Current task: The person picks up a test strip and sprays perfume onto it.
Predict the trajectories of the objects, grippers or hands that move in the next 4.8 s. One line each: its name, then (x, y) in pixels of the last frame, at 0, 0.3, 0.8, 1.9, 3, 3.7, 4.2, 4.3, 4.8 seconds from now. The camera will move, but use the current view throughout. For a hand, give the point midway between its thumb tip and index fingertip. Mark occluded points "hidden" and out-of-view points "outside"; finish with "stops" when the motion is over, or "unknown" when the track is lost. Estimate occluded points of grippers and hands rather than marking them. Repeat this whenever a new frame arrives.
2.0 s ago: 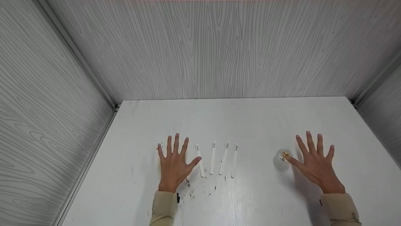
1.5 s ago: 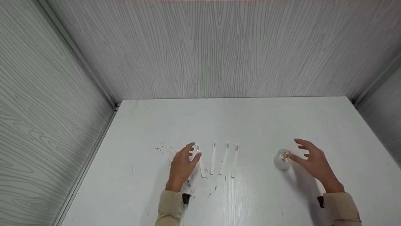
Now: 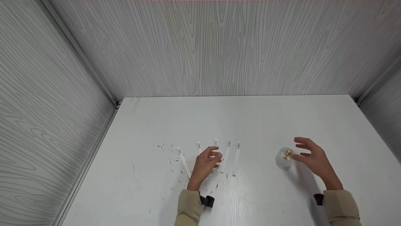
white paper test strip: (236, 159) (236, 159) (236, 159) (236, 159) (237, 158) (236, 157) (240, 153) stops
left hand: (218, 148) (222, 150) (228, 152) (231, 157) (230, 158) (232, 161) (237, 159) stops

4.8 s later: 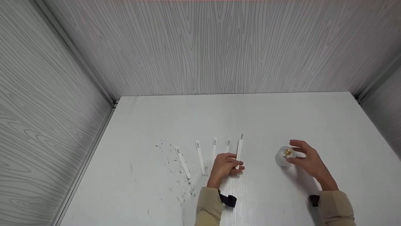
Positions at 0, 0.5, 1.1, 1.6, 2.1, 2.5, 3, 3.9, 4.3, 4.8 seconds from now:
glass perfume bottle with gold nozzle: (284, 156) (284, 156) (284, 156) (285, 156) (285, 153) (287, 151) (290, 152) stops
right hand: (285, 146) (284, 148) (282, 150) (280, 151) (279, 147) (281, 141) (283, 142) (280, 136) (278, 139) (282, 139)

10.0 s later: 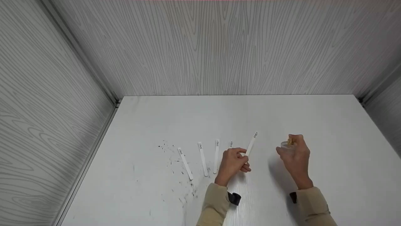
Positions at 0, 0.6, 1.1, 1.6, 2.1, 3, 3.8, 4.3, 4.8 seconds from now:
glass perfume bottle with gold nozzle: (288, 148) (289, 148) (289, 148) (290, 146) (290, 147) (295, 147) stops
white paper test strip: (250, 148) (250, 148) (250, 148) (250, 148) (249, 148) (258, 142) (258, 138) (261, 134) (260, 135)
left hand: (245, 152) (245, 151) (245, 151) (245, 151) (244, 151) (252, 146) (254, 140) (255, 140) (258, 140)
right hand: (281, 139) (281, 139) (282, 138) (283, 137) (282, 138) (287, 139) stops

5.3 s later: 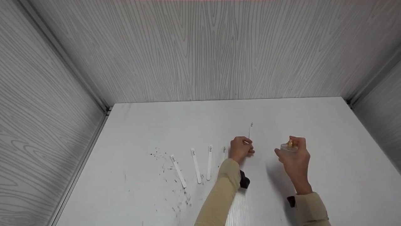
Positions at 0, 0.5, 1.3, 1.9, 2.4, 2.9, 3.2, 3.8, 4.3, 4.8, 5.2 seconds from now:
white paper test strip: (249, 136) (242, 126) stops
left hand: (250, 141) (245, 136) (232, 141) (223, 147) (218, 151) (216, 154) (215, 157) (213, 161) (215, 163) stops

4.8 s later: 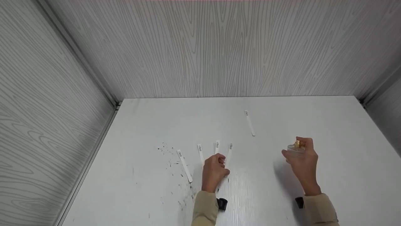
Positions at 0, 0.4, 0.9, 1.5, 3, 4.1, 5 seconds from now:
glass perfume bottle with gold nozzle: (295, 151) (296, 151) (297, 152) (297, 152) (290, 152) (288, 153) (286, 152)
white paper test strip: (227, 159) (227, 159) (229, 158) (231, 156) (247, 153) (254, 152) (252, 154)
left hand: (223, 163) (223, 161) (222, 161) (225, 161) (244, 156) (249, 155) (248, 156)
right hand: (287, 142) (288, 142) (290, 143) (289, 143) (281, 143) stops

